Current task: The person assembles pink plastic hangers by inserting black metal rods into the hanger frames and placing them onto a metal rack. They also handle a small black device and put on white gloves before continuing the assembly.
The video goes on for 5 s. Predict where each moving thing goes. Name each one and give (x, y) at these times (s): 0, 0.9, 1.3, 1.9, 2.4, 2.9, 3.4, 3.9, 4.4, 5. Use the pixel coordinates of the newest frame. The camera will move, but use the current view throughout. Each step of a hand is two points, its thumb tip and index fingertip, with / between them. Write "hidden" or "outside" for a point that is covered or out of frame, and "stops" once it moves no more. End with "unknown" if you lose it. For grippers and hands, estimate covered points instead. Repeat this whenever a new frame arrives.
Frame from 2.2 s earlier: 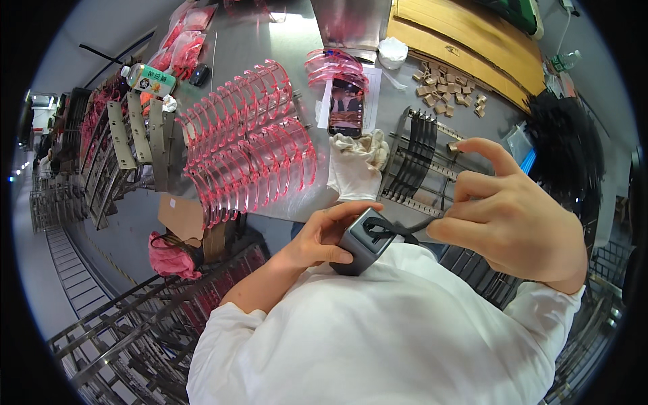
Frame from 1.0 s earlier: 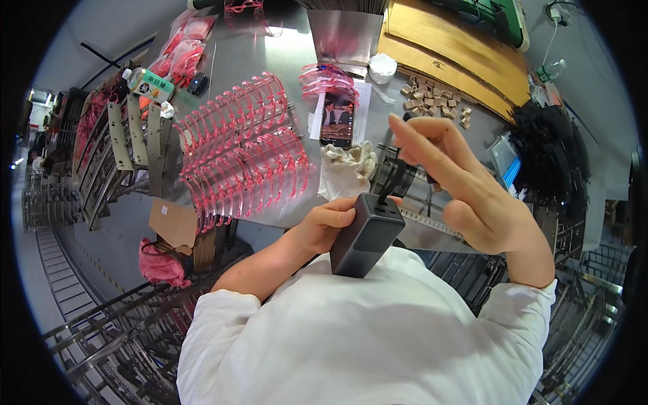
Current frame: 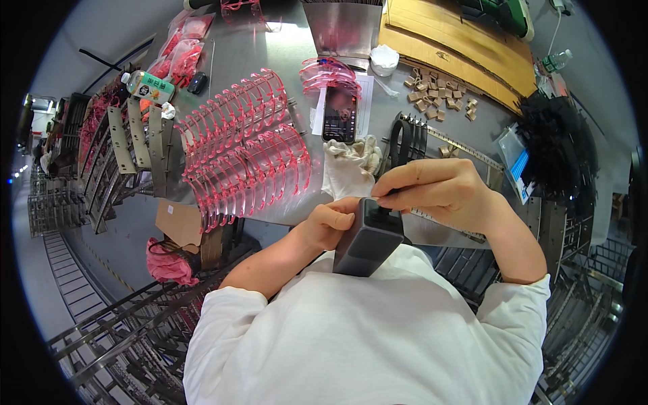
dark gray power bank: (367, 238) (371, 243) (374, 246) (355, 229) (399, 152) (466, 97) (468, 99) (467, 105) (485, 106) (476, 112)
white charging cable: hidden hidden hidden (501, 147) (497, 137) (494, 129) (490, 122) (488, 120) (498, 116) (494, 118)
left hand: (346, 219)/(392, 213) (349, 232)/(394, 213) (358, 234)/(392, 224) (338, 222)/(372, 199) (377, 104)/(404, 116) (467, 62)/(482, 88) (473, 76)/(492, 91) (473, 68)/(487, 102) (483, 120)/(492, 104) (475, 127)/(478, 109)
right hand: (403, 201)/(390, 203) (407, 214)/(395, 214) (401, 218)/(395, 213) (501, 156)/(502, 149) (503, 132)/(504, 130) (500, 132)/(501, 132) (492, 126)/(493, 124) (492, 128)/(493, 125) (503, 124)/(504, 120) (497, 131)/(496, 112)

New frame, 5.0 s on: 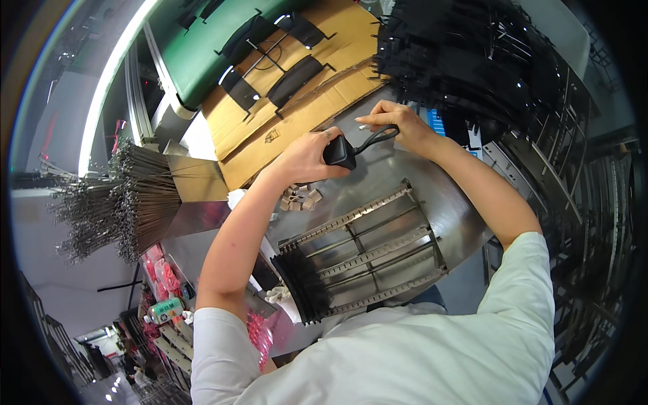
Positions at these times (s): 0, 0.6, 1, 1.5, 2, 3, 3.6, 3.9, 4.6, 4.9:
dark gray power bank: (337, 155) (347, 143) (344, 140) (343, 126) (345, 133) (353, 133) (361, 137) (374, 139) (377, 124) (379, 125)
white charging cable: (364, 127) (360, 135) (360, 127) (367, 134) (363, 133) (366, 134) (386, 141) (414, 151) (418, 144) hidden
left hand: (347, 174)/(340, 145) (356, 164)/(352, 135) (348, 161)/(349, 126) (345, 148)/(343, 116) (347, 155)/(340, 127) (355, 153)/(351, 126) (366, 155)/(371, 122) (384, 161)/(397, 132) (343, 141)/(348, 119) (268, 255)/(256, 231)
right hand: (383, 132)/(358, 122) (381, 139)/(356, 130) (390, 133)/(361, 127) (389, 135)/(367, 127) (382, 136)/(368, 127) (385, 137)/(370, 128) (401, 147)/(394, 136) (425, 153)/(423, 137) (428, 154)/(430, 136) (405, 153)/(405, 134)

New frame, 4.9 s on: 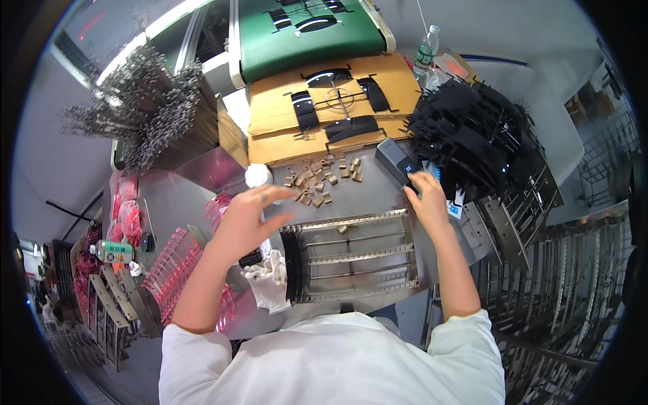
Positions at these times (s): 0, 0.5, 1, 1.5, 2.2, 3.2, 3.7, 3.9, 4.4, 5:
dark gray power bank: (398, 162) (394, 148) (398, 159) stops
left hand: (291, 219)/(290, 195) (246, 284)/(241, 266) (292, 316)/(290, 306) (275, 310)/(272, 305) (373, 346)/(385, 347) (260, 329)/(256, 324) (223, 299)/(223, 271) (226, 265)/(231, 247) (146, 225)/(160, 190) (118, 120)/(104, 113)
right hand: (407, 190)/(411, 176) (395, 157)/(405, 138) (353, 271)/(350, 269) (282, 316)/(272, 316) (351, 226)/(321, 188) (270, 326)/(277, 321) (250, 340)/(248, 335) (243, 337)/(240, 332) (245, 328)/(242, 324) (340, 145)/(332, 122)

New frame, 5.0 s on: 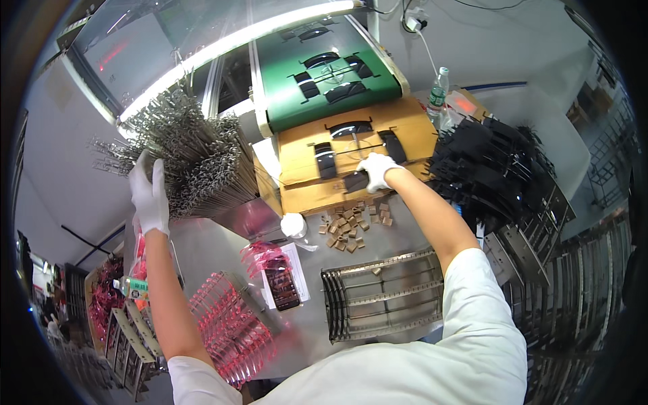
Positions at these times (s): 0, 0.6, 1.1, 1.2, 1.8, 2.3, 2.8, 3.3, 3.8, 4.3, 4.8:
wire fixture with black lenses: (359, 152) (502, 147) (494, 161) hidden hidden hidden hidden hidden hidden hidden hidden
thin metal rod: hidden hidden hidden hidden (193, 396) (212, 382) (219, 378) (213, 377) stops
left hand: (156, 162)/(141, 153) (167, 149)/(161, 149) unknown
right hand: (369, 192)/(360, 170) (499, 173)/(508, 149) (466, 171)/(468, 144) (403, 206)/(396, 180) (230, 371)/(213, 369) (238, 365)/(219, 366) (237, 366)/(219, 368) (242, 364)/(222, 362) stops

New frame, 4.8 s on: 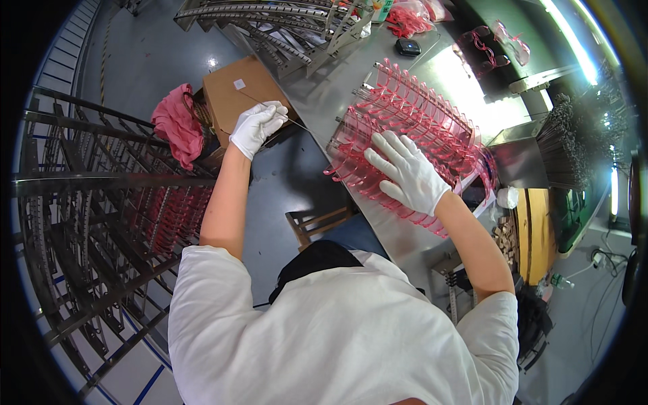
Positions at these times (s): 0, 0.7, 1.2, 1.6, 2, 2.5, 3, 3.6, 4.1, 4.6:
thin metal rod: (287, 117) (318, 146) hidden hidden hidden hidden hidden hidden hidden hidden
metal rack of pink glasses: (404, 144) (401, 145) (401, 148) (401, 149) (399, 148) (398, 169) (186, 198) (174, 276) (146, 238) (151, 239)
empty metal rack: hidden hidden hidden hidden hidden hidden hidden (61, 296) (61, 296) (55, 255)
left hand: (271, 107)/(278, 105) (297, 119)/(304, 120) (315, 139)/(315, 135) (315, 143)/(311, 124) (313, 143)/(308, 139) (387, 159)/(393, 162) (256, 168)/(278, 145) (159, 260)/(133, 225) (127, 219)/(104, 207) (70, 233)/(69, 220)
right hand: (385, 183)/(371, 150) (432, 206)/(426, 178) (452, 209)/(463, 190) (446, 211)/(456, 192) (432, 218)/(436, 207) (417, 264)/(438, 280) (374, 237)/(379, 235) (354, 196)/(363, 200) (361, 196)/(371, 202) (359, 200)/(368, 204)

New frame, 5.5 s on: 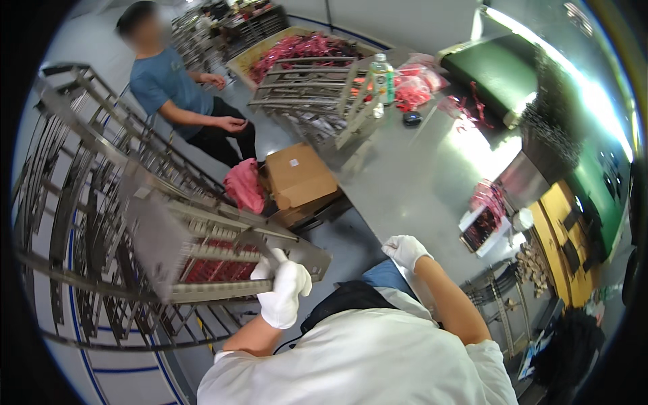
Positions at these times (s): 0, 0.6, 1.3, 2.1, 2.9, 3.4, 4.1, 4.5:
empty metal rack: (218, 248) (400, 200) (410, 187) (408, 204) (443, 173) stops
pink glasses with pink hook: (476, 104) (476, 104) (475, 100) (478, 63) (523, 66) (522, 78) (498, 16) (556, 82)
left hand: (282, 257)/(282, 273) (378, 239)/(375, 237) (390, 215)/(391, 197) (395, 218)/(391, 212) (501, 117)/(507, 69) (509, 112)/(525, 90) (491, 28)/(503, 17) (504, 116)/(532, 106)
right hand: (387, 247)/(390, 248) (474, 171)/(476, 169) (475, 116)/(477, 116) (507, 101)/(497, 92) (542, 149)/(527, 127) (538, 156)/(524, 136) (544, 148)/(540, 128) (563, 136)/(581, 115)

